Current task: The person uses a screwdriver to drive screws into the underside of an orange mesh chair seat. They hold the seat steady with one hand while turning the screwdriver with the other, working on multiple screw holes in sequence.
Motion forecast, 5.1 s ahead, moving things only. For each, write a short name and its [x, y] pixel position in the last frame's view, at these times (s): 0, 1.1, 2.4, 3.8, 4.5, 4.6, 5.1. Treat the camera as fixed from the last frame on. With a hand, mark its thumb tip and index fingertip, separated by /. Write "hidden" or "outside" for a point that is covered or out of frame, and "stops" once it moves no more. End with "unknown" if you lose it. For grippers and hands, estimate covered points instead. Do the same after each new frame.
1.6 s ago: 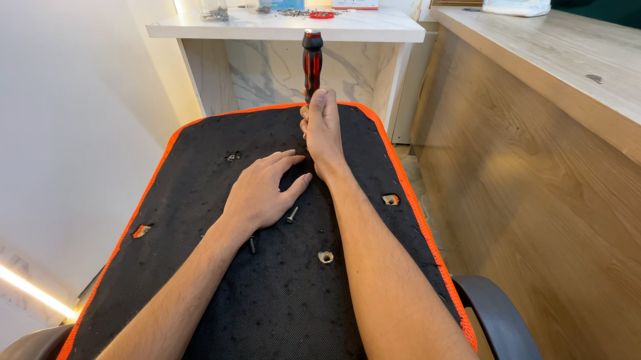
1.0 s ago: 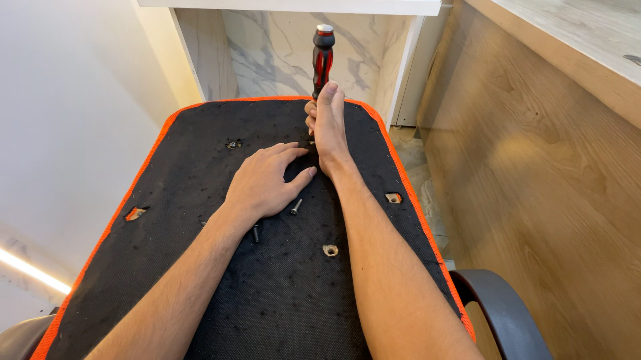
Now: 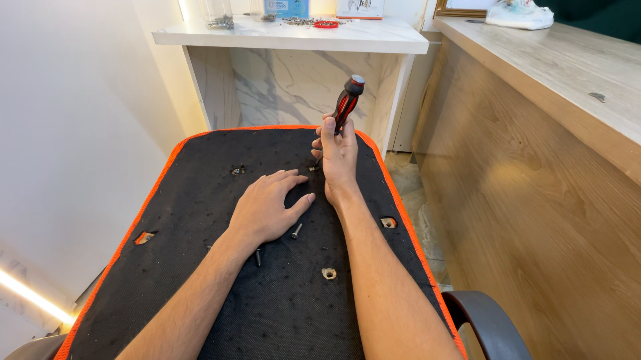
red and black screwdriver: [340, 117] [330, 123] [323, 124] [338, 128] [333, 131] [333, 132] [337, 128]
right hand: [330, 118]/[324, 119] [317, 121]/[338, 82] [315, 125]/[331, 89] [328, 123]/[344, 91] [325, 124]/[333, 94] [322, 125]/[332, 98] [326, 122]/[351, 85]

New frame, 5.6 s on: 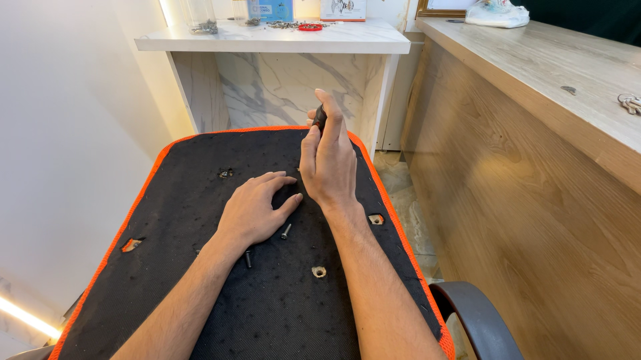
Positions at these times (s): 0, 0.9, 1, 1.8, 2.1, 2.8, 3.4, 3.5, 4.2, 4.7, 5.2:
right hand: [309, 122]/[319, 91] [312, 122]/[322, 91] [313, 124]/[319, 91] [312, 123]/[327, 81] [309, 122]/[319, 86] [326, 114]/[314, 118] [341, 111]/[310, 127] [336, 113]/[312, 124] [348, 113]/[309, 124] [347, 114]/[309, 131] [346, 115]/[310, 135]

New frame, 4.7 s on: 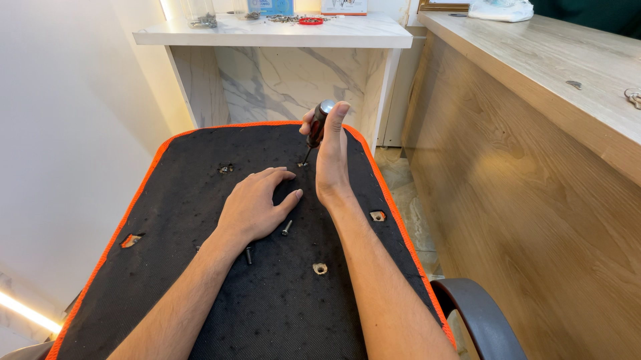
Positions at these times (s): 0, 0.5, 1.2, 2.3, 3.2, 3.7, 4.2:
right hand: [350, 109]/[310, 127] [349, 111]/[311, 131] [330, 96]/[314, 119] [356, 106]/[321, 117] [349, 109]/[314, 120] [335, 109]/[304, 124] [344, 108]/[306, 127]

